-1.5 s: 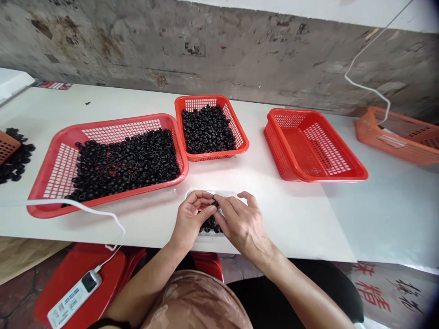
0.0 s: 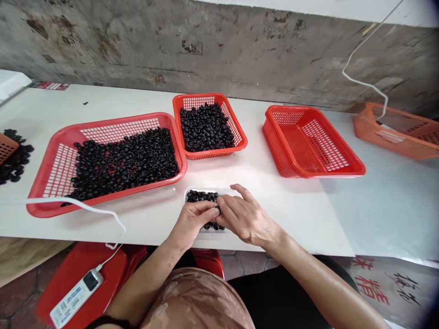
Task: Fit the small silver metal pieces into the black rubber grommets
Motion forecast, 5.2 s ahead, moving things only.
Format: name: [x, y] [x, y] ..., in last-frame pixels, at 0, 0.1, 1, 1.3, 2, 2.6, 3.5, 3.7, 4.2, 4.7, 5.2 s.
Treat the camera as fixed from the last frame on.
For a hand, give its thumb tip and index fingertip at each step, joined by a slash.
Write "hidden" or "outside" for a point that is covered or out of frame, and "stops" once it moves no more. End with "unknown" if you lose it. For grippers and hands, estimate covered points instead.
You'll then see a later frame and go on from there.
black rubber grommet: [218, 209] [219, 210] [223, 212] [222, 211] [220, 210] [221, 211] [221, 212] [223, 214] [225, 212] [229, 206] [225, 197]
left hand: [220, 210]/[225, 208] [222, 211]/[226, 210] [224, 214]/[225, 223] [225, 211]/[228, 215] [221, 209]/[224, 211] [219, 205]/[222, 206] [219, 205]/[227, 219] [224, 211]/[226, 221] [228, 213]/[228, 223] [214, 210]/[216, 201] [201, 205]/[204, 199]
right hand: [215, 214]/[217, 206] [216, 216]/[217, 211] [219, 217]/[217, 204] [219, 216]/[217, 204] [224, 214]/[213, 205] [213, 208]/[213, 200] [216, 217]/[218, 210] [219, 218]/[218, 208] [220, 219]/[219, 203] [226, 207]/[227, 201] [226, 176]/[225, 178]

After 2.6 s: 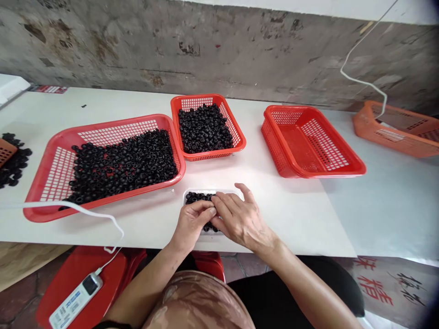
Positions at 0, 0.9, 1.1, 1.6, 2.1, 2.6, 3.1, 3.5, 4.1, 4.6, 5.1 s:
black rubber grommet: [219, 213] [220, 214] [222, 216] [224, 214] [228, 208] [224, 199] [220, 203] [216, 208] [213, 202] [215, 196] [224, 186]
left hand: [218, 208]/[220, 208] [217, 207]/[226, 221] [222, 213]/[225, 223] [227, 216]/[227, 225] [213, 212]/[215, 203] [199, 208]/[202, 201] [204, 209]/[207, 202] [218, 211]/[222, 204] [215, 205]/[215, 201] [214, 197]/[217, 193] [225, 188]/[227, 175]
right hand: [212, 211]/[212, 202] [215, 219]/[217, 212] [218, 220]/[217, 210] [219, 221]/[218, 205] [225, 209]/[226, 203] [225, 177]/[223, 180] [232, 200]/[229, 204] [219, 211]/[218, 214] [227, 209]/[227, 215] [222, 201]/[220, 205] [231, 186]/[228, 184]

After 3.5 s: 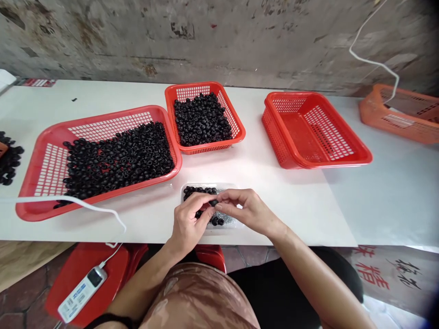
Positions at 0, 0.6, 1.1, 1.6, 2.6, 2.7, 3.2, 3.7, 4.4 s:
black rubber grommet: [213, 202] [211, 196] [212, 190] [221, 180] [213, 178] [212, 177] [214, 178] stops
left hand: [215, 206]/[220, 198] [213, 200]/[213, 195] [212, 192]/[215, 187] [223, 181]/[224, 168] [212, 178]/[212, 164] [214, 177]/[213, 171] [216, 180]/[215, 177] stops
right hand: [216, 205]/[216, 208] [226, 202]/[226, 208] [220, 195]/[218, 199] [229, 179]/[226, 178] [222, 188]/[208, 172] [226, 186]/[217, 170] [224, 200]/[222, 207] [224, 204]/[224, 212] [220, 209]/[222, 215]

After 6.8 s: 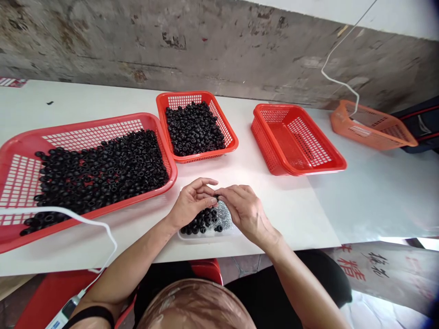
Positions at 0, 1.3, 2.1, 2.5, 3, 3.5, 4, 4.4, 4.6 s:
left hand: [220, 201]/[218, 185] [221, 200]/[218, 197] [218, 198]/[217, 185] [214, 199]/[216, 186] [212, 196]/[210, 184] [219, 194]/[218, 191] [216, 194]/[218, 191] [218, 196]/[218, 198] [219, 196]/[220, 199]
right hand: [223, 197]/[213, 193] [224, 197]/[217, 196] [225, 196]/[219, 197] [222, 196]/[220, 198] [217, 194]/[214, 195] [216, 193]/[216, 189] [208, 195]/[210, 182] [207, 199]/[211, 189] [209, 199]/[216, 194]

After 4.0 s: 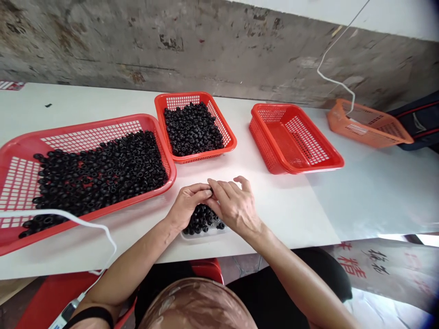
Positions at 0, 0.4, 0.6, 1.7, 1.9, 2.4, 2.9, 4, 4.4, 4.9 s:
black rubber grommet: [211, 190] [212, 195] [213, 196] [220, 207] [219, 206] [222, 206] [238, 208] hidden hidden hidden
left hand: [215, 193]/[217, 190] [217, 196]/[217, 197] [218, 196]/[219, 198] [221, 203]/[220, 216] [222, 210]/[226, 206] [226, 204]/[224, 207] [210, 190]/[213, 185] [204, 181]/[206, 181] [196, 177]/[205, 179] [190, 173]/[204, 181]
right hand: [207, 194]/[209, 181] [206, 199]/[210, 189] [208, 198]/[215, 194] [213, 210]/[215, 200] [215, 210]/[213, 198] [217, 212]/[216, 195] [234, 210]/[231, 208] [243, 201]/[239, 201] [245, 202]/[240, 201] [245, 202]/[243, 200]

